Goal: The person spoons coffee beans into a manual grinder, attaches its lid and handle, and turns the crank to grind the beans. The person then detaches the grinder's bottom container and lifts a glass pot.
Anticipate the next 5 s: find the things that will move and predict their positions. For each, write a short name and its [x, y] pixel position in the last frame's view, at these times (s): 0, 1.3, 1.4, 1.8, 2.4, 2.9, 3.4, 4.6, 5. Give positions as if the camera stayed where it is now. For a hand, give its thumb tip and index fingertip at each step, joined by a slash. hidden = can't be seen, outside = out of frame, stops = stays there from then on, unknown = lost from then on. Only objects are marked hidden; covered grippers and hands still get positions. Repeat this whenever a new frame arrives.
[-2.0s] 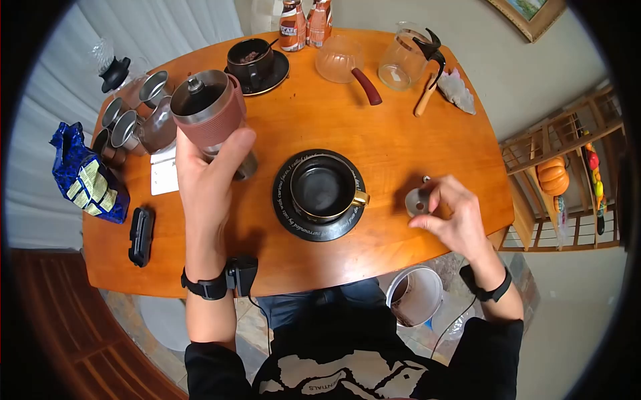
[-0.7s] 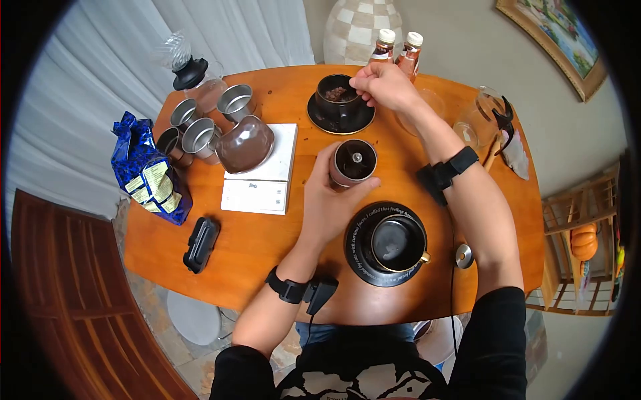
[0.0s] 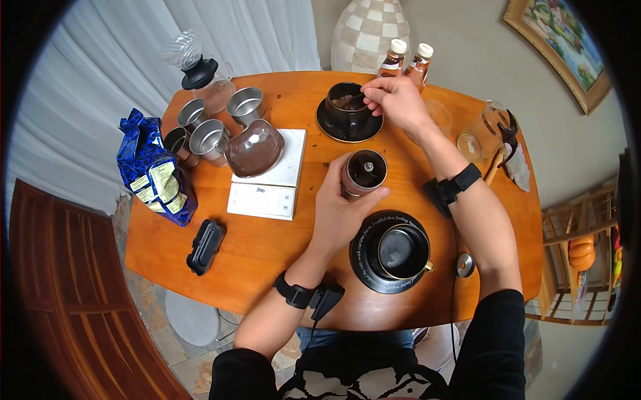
manual coffee grinder body with brown sleeve: [364, 175] [358, 172] [358, 173] [357, 169] [361, 170] [363, 174] [366, 176] [386, 202] [403, 214]
round steel grinder lid: [465, 265] [465, 265] [465, 265] [465, 265] [465, 265] [465, 265] [465, 265] [402, 207] [426, 217]
steel grinder bottom container: hidden hidden hidden hidden hidden hidden hidden [364, 214] [376, 230]
gold spoon with black handle: [356, 97] [363, 95] [364, 94] [374, 84] [388, 155] [359, 97] [365, 102] stops
left hand: [385, 190]/[362, 158] [382, 186]/[358, 155] [381, 187]/[357, 156] [378, 185]/[355, 155] [381, 189]/[359, 157] [385, 192]/[364, 161] [389, 197]/[370, 165] [402, 226]/[389, 177] [406, 234]/[397, 180]
right hand: [367, 90]/[363, 92] [384, 87]/[379, 87] [386, 86]/[381, 85] [406, 77]/[398, 75] [442, 161]/[432, 150] [374, 90]/[369, 88] [410, 131]/[414, 115] [405, 233]/[398, 190] [409, 240]/[413, 192]

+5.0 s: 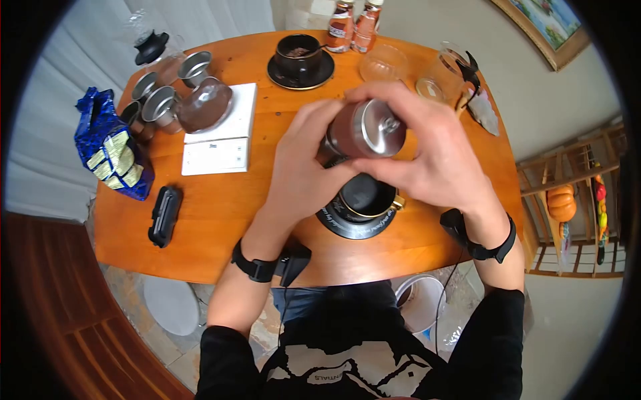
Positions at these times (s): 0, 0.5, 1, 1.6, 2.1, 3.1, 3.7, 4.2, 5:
manual coffee grinder body with brown sleeve: [356, 131] [445, 139] [439, 144] [442, 146] [453, 110] [345, 124] [342, 133] [347, 138] hidden
round steel grinder lid: [381, 127] [456, 134] [448, 138] [449, 138] [452, 95] [365, 117] [365, 128] [369, 134] hidden
steel crank handle with black knob: [461, 202] [461, 202] [461, 202] [465, 209] [475, 200] [411, 122] [405, 122] [406, 125] hidden
steel grinder bottom container: [330, 154] [419, 157] [418, 161] [441, 155] [463, 149] hidden hidden hidden hidden
left hand: [366, 162]/[346, 102] [340, 127]/[305, 85] [339, 129]/[312, 90] [440, 172]/[425, 137] [477, 132]/[457, 98] [380, 155]/[359, 99] [370, 172]/[365, 105] [370, 181]/[371, 113] [384, 155]/[373, 109]
right hand: [367, 159]/[359, 96] [441, 152]/[451, 122] [440, 172]/[454, 121] [477, 229]/[478, 215] [482, 220]/[480, 207] [427, 140]/[419, 117] [426, 137]/[412, 113] [426, 135]/[412, 115] [321, 139]/[341, 119]

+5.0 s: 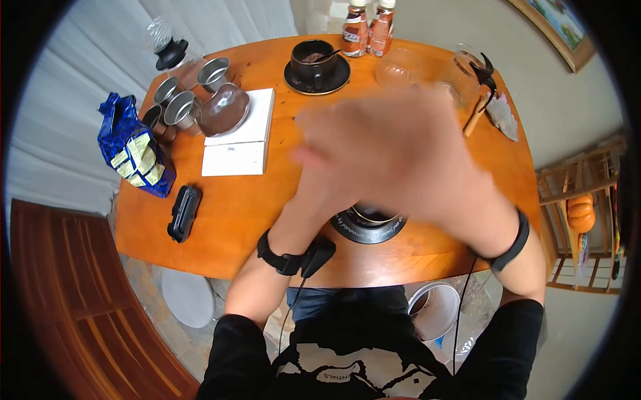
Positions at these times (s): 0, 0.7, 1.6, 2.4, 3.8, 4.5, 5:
manual coffee grinder body with brown sleeve: hidden hidden [326, 105] [337, 107] [328, 120] [369, 128] [370, 137]
round steel grinder lid: hidden hidden [321, 92] [327, 93] [312, 106] [341, 119] [343, 126]
steel crank handle with black knob: hidden hidden [471, 181] [468, 217] hidden hidden hidden
steel grinder bottom container: hidden hidden hidden [363, 141] [396, 188] [419, 170] [416, 170]
left hand: [391, 161]/[380, 116] [394, 168]/[386, 116] [359, 122]/[329, 82] [360, 124]/[343, 84] [365, 121]/[337, 92] [368, 144]/[378, 100] [374, 153]/[387, 112]
right hand: [320, 147]/[338, 128] [316, 94]/[337, 91] [469, 196]/[477, 178] [470, 231]/[476, 215] [408, 207]/[389, 171] [390, 187]/[417, 139] [382, 191]/[413, 137]

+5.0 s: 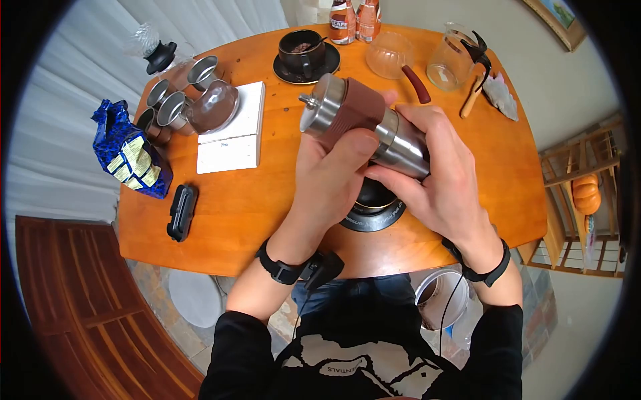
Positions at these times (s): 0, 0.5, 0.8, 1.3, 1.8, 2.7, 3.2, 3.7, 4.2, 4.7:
manual coffee grinder body with brown sleeve: [353, 115] [462, 148] [493, 132] [485, 144] stops
round steel grinder lid: [319, 104] [462, 137] [503, 123] [497, 136] [499, 141] stops
steel grinder bottom container: [408, 149] [453, 149] [466, 150] [459, 158] stops
glass pitcher with black handle: [453, 59] [453, 59] [453, 59] [453, 59] [453, 59] [449, 45] [438, 34] [434, 29] [431, 26] [436, 31]
left hand: [355, 130]/[373, 90] [428, 214]/[367, 73] [297, 88]/[273, 58] [301, 87]/[282, 66] [296, 101]/[293, 90] [324, 106]/[335, 130] stops
right hand: [375, 174]/[402, 114] [426, 171]/[443, 121] [466, 152]/[476, 126] [460, 163]/[468, 139] [497, 164]/[492, 130] [466, 34]/[464, 25] [444, 21]/[435, 9] [440, 18]/[426, 6] [435, 14]/[421, 3] [445, 19]/[438, 9]

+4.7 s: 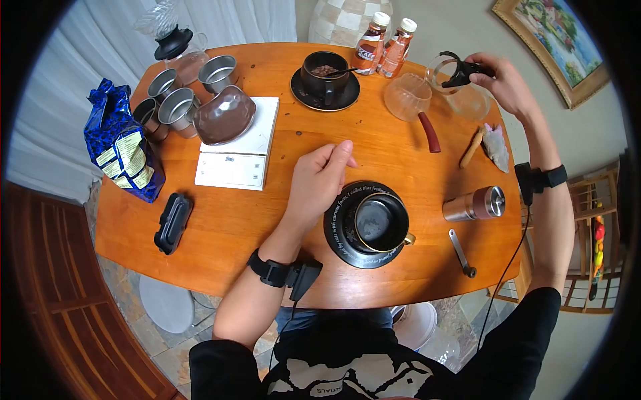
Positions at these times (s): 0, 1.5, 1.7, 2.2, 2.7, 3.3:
glass pitcher with black handle: [462, 88] [468, 109] stops
ribbed glass pot with red-brown handle: [408, 96] [408, 96] [409, 97] [422, 109] [426, 185] [421, 190]
right hand: [473, 79]/[469, 67] [437, 132]/[454, 117] [423, 120]/[421, 127] [456, 161]/[441, 153] [450, 248]/[456, 222] [444, 249]/[452, 225]

